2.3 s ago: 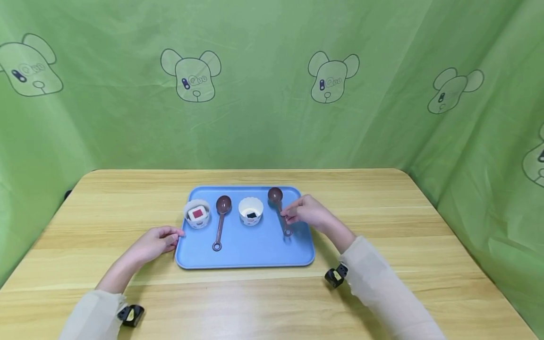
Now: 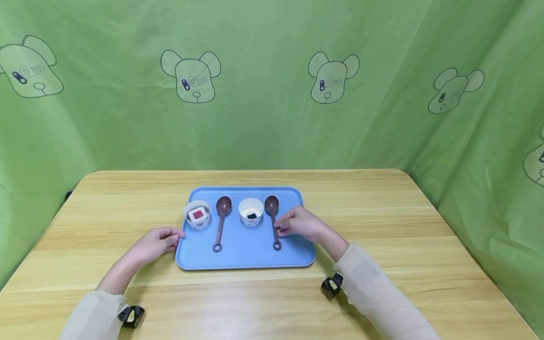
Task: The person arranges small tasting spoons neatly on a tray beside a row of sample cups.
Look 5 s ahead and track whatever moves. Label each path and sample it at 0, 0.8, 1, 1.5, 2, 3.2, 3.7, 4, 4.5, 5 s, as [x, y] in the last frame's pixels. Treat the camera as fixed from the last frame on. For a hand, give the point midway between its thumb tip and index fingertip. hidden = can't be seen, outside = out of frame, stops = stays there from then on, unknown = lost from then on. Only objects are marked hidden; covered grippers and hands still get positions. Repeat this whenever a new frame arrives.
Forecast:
right hand: [290, 225] [290, 225] [290, 226] [291, 225] [298, 222] [326, 206] [334, 199] [345, 191] [353, 194] unknown

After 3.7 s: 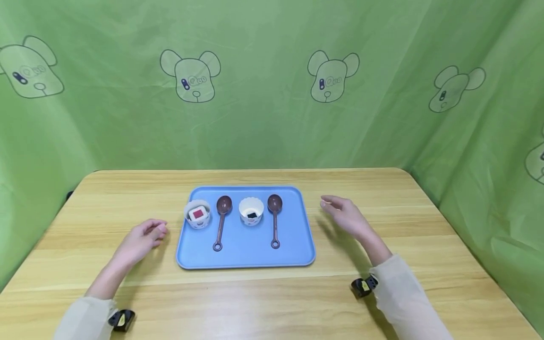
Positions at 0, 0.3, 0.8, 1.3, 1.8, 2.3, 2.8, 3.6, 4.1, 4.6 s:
white paper cup with red and white item: [198, 214] [198, 214] [198, 214] [198, 214] [198, 214] [198, 214] [198, 214] [204, 194] stops
white paper cup with dark green item: [251, 212] [251, 212] [251, 212] [251, 212] [251, 212] [251, 212] [251, 212] [249, 193] stops
left hand: [180, 223] [164, 207] [159, 207] [170, 218] [174, 221] unknown
right hand: [335, 198] [345, 190] [353, 193] unknown

